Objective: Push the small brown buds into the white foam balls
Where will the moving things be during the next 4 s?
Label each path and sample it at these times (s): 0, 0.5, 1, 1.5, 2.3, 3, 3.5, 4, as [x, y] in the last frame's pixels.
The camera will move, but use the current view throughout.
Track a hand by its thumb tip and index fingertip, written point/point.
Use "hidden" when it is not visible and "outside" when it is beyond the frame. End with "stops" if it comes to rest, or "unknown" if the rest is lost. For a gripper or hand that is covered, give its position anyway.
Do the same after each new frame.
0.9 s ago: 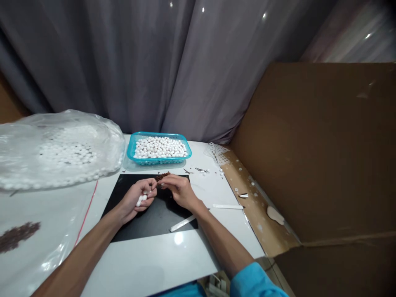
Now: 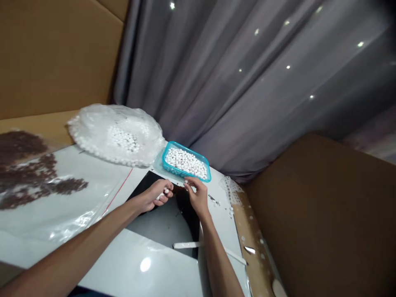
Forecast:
handful of white foam balls: [162, 195] [160, 192] [160, 202] [163, 206] [164, 208] hidden hidden hidden
white foam ball: hidden hidden [173, 187] [178, 193] [179, 195] [181, 197] stops
small brown bud: hidden hidden hidden [186, 192] [183, 197] [182, 199] [181, 199] hidden
left hand: [171, 189]/[170, 187] [171, 183]/[168, 184] [179, 181]/[170, 193] [183, 187]/[178, 199] [185, 188]/[176, 200] [184, 189]/[176, 202] [184, 190]/[176, 202] [186, 191]/[179, 205]
right hand: [187, 183]/[185, 179] [193, 176]/[191, 175] [184, 197]/[182, 197] [190, 193]/[189, 194] [184, 198]/[184, 198] [182, 198]/[183, 199] [182, 198]/[183, 198] [181, 198]/[182, 196]

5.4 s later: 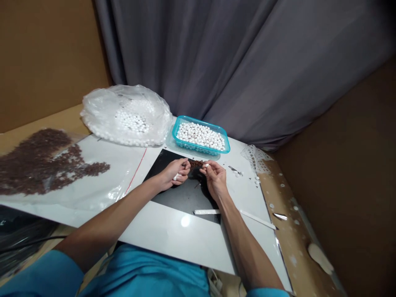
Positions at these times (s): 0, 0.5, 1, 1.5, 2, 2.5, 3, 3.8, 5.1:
handful of white foam balls: [177, 177] [177, 176] [176, 172] [172, 167] [173, 170] [180, 176] [181, 180] [185, 181] hidden
white foam ball: [205, 166] [208, 164] [196, 152] hidden hidden hidden hidden hidden hidden
white foam ball: hidden hidden hidden hidden [173, 154] [185, 161] [196, 167] [196, 168] [193, 171]
left hand: [191, 159]/[187, 167] [190, 159]/[186, 167] [183, 169]/[188, 162] [180, 157]/[179, 150] [178, 147]/[176, 157] [194, 158]/[192, 164] [199, 166]/[197, 171] [199, 164]/[196, 173] [197, 163]/[191, 175]
right hand: [207, 165]/[207, 163] [208, 163]/[207, 160] [197, 153]/[195, 151] [197, 145]/[193, 144] [203, 166]/[200, 164] [203, 167]/[200, 168] [201, 167]/[200, 168] [202, 165]/[200, 162] [198, 167]/[199, 165]

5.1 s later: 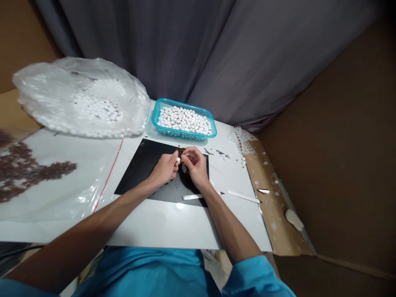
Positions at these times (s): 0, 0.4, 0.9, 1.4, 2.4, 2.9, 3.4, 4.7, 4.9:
left hand: [181, 150]/[177, 164] [181, 150]/[176, 164] [180, 151]/[175, 164] [180, 152]/[176, 165] [175, 155]/[173, 157] [168, 147]/[166, 151] [168, 147]/[166, 150] [173, 152]/[173, 155] [173, 152]/[173, 155]
right hand: [182, 155]/[184, 153] [182, 154]/[182, 157] [181, 155]/[182, 163] [179, 156]/[177, 164] [191, 109]/[190, 118] [192, 150]/[192, 151] [190, 153]/[189, 153] [173, 165]/[167, 166] [175, 165]/[168, 164]

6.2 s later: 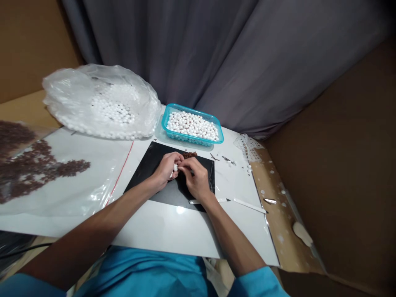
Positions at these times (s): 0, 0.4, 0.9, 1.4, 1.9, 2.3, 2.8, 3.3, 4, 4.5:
handful of white foam balls: [174, 170] [174, 171] [181, 172] [182, 173] [180, 171] hidden hidden hidden hidden hidden
left hand: [182, 158]/[183, 160] [186, 158]/[184, 164] [192, 154]/[188, 169] [190, 156]/[186, 169] [187, 154]/[185, 167] [188, 154]/[185, 168] [188, 155]/[185, 168] [187, 156]/[185, 168] [186, 155]/[184, 167] [186, 153]/[184, 166]
right hand: [183, 166]/[179, 168] [189, 161]/[186, 164] [195, 159]/[192, 161] [191, 160]/[189, 162] [190, 160]/[188, 160] stops

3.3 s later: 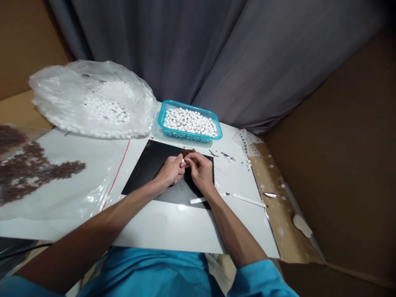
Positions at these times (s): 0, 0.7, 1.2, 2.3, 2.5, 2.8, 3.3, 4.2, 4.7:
handful of white foam balls: hidden hidden hidden hidden [175, 174] [165, 164] [161, 159] [162, 155] [175, 164]
white foam ball: [183, 161] [182, 160] [183, 158] [181, 159] [183, 150] hidden hidden hidden hidden
white foam ball: hidden hidden hidden hidden hidden hidden hidden [161, 144] [183, 155]
left hand: [185, 153]/[183, 166] [184, 152]/[182, 165] [184, 150]/[183, 163] [184, 150]/[182, 162] [184, 152]/[183, 159] [171, 153]/[168, 150] [163, 155]/[157, 152] [165, 139]/[164, 147] [186, 148]/[184, 157]
right hand: [189, 159]/[185, 160] [187, 159]/[183, 160] [188, 157]/[184, 158] [183, 158]/[181, 156] [186, 148]/[185, 148] [194, 114]/[195, 109] [183, 165]/[182, 163] [184, 159]/[183, 160] [195, 154]/[195, 152]

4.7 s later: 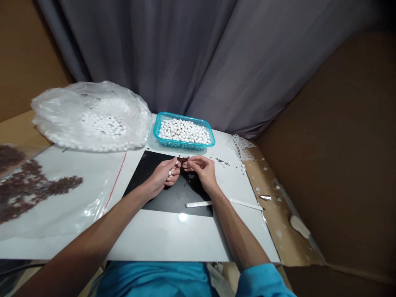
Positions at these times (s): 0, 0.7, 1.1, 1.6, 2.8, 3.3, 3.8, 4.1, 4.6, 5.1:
left hand: [181, 157]/[179, 165] [183, 158]/[179, 172] stops
right hand: [189, 161]/[190, 160] [189, 170]/[188, 168] [186, 171]/[185, 170] [185, 170]/[184, 170] [184, 169]/[183, 170] [182, 170]/[183, 171] stops

